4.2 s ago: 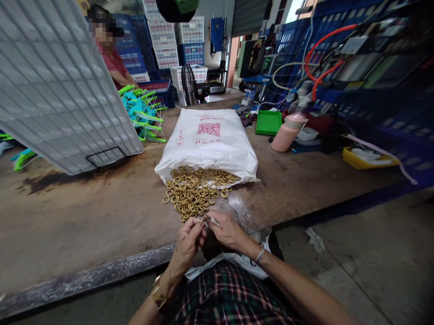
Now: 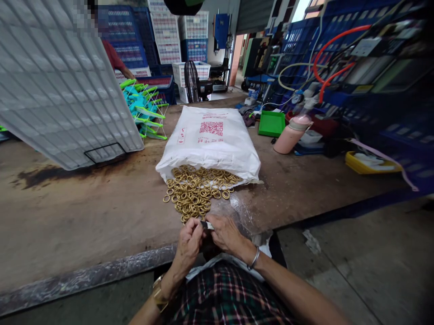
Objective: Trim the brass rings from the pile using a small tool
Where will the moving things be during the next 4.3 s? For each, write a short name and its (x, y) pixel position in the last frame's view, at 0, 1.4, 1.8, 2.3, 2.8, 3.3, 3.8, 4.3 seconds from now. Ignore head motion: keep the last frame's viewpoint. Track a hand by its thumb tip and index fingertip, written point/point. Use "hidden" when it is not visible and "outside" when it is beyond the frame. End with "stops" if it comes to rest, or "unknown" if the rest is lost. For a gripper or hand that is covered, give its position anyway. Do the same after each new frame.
small knife with white taped handle: (208, 225) (219, 209) (215, 215) (215, 213) (213, 215) (215, 217) (207, 224) (206, 226)
brass ring: hidden (208, 215) (210, 227) (207, 225) (204, 222) (205, 219) (201, 222) (200, 224)
left hand: (204, 221)/(202, 232) (203, 221)/(202, 217) (204, 230)/(212, 222) (209, 229)/(207, 231) (206, 223)/(205, 229) (202, 221)/(202, 230) stops
right hand: (213, 229)/(206, 228) (211, 215)/(215, 217) (213, 230)/(210, 226) (210, 225)/(211, 233) (204, 219)/(209, 227) (209, 216)/(208, 224) (212, 228)/(207, 227) (212, 229)/(207, 226)

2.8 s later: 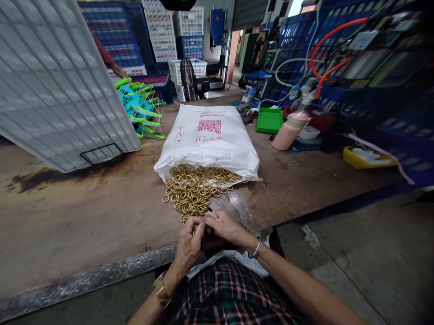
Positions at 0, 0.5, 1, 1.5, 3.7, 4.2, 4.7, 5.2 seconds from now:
small knife with white taped handle: (213, 214) (215, 216) (207, 223) (206, 225) hidden hidden (227, 212) (227, 213)
right hand: (204, 219)/(209, 226) (209, 215)/(208, 223) (212, 227)/(207, 226) (213, 228)/(207, 225) unknown

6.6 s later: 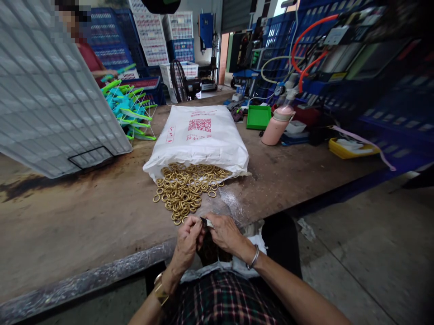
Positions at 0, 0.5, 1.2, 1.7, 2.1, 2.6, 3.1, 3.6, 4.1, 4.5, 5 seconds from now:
small knife with white taped handle: (207, 222) (210, 215) (214, 192) (209, 218) (209, 216) (208, 216) (206, 224) (209, 209) (200, 200) (208, 197) (221, 195)
bunch of brass rings: hidden hidden (190, 241) (191, 239) (191, 243) (195, 241) (198, 250) (200, 257) (202, 264) (204, 263) hidden
brass ring: (212, 193) (212, 193) (211, 197) (199, 219) (198, 219) (196, 223) (196, 225) (212, 251) hidden hidden hidden
left hand: (201, 220)/(201, 229) (206, 227)/(204, 236) (194, 222)/(195, 223) (196, 218)/(196, 218) (199, 220)/(199, 223) (200, 223)/(200, 228) (198, 222)/(197, 230) (212, 244)/(210, 253) (204, 248)/(207, 248) (206, 248)/(208, 247) (208, 253)/(207, 243)
right hand: (213, 228)/(205, 226) (216, 220)/(212, 218) (216, 195)/(214, 191) (205, 218)/(203, 216) (203, 216)/(202, 218) (200, 217)/(202, 221) (209, 230)/(204, 229) (214, 216)/(209, 212) (199, 202)/(198, 200) (204, 199)/(203, 202) (208, 199)/(212, 201)

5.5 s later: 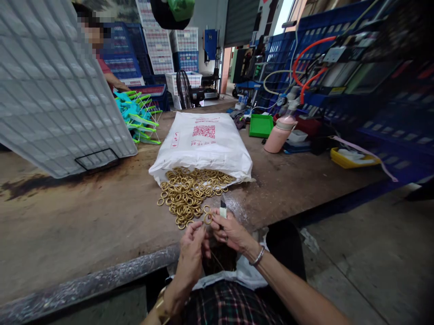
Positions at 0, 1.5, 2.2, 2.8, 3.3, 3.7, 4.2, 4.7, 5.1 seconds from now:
small knife with white taped handle: (222, 211) (216, 223) (214, 216) (209, 207) (211, 214) (209, 218) (209, 217) (207, 228) (206, 229)
brass ring: (209, 218) (202, 228) (209, 237) (195, 243) hidden hidden hidden hidden hidden
brass ring: (206, 209) (206, 209) (206, 209) (203, 207) (198, 221) (195, 224) (199, 226) (200, 226) (197, 228)
left hand: (206, 227)/(203, 226) (203, 229)/(202, 234) (209, 238)/(208, 245) (196, 231)/(198, 233) (200, 224)/(199, 225) (199, 227)/(200, 231) (201, 226)/(203, 234) (201, 225)/(202, 234) (200, 225)/(199, 234)
right hand: (211, 215)/(212, 216) (210, 223)/(207, 229) (216, 219)/(212, 216) (207, 209)/(207, 205) (199, 218)/(203, 220) (199, 222)/(200, 222) (200, 221)/(203, 229) (209, 232)/(205, 234) (211, 232)/(205, 230)

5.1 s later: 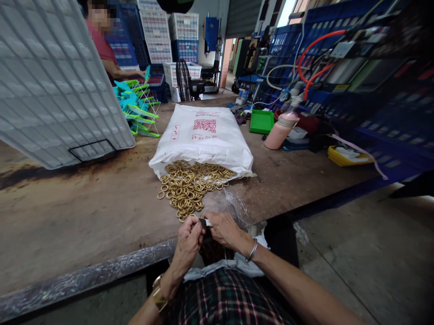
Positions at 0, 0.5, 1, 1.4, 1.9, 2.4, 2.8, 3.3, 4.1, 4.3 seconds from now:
small knife with white taped handle: (207, 222) (203, 205) (210, 205) (216, 210) (213, 212) (211, 218) (205, 223) (209, 213) stops
brass ring: (201, 221) (193, 241) (190, 238) hidden hidden hidden hidden hidden hidden hidden
left hand: (203, 218)/(201, 227) (198, 222)/(199, 227) (193, 219)/(194, 226) (201, 213)/(201, 216) (205, 218)/(205, 227) (199, 218)/(199, 224) (198, 218)/(198, 223) (200, 221)/(200, 226) stops
right hand: (212, 225)/(206, 223) (203, 206)/(202, 204) (206, 206)/(204, 208) (206, 214)/(208, 220) (205, 214)/(210, 221) (209, 219)/(205, 223) (211, 226)/(203, 225) (215, 217)/(210, 214) (201, 215)/(204, 225) (200, 215)/(204, 225)

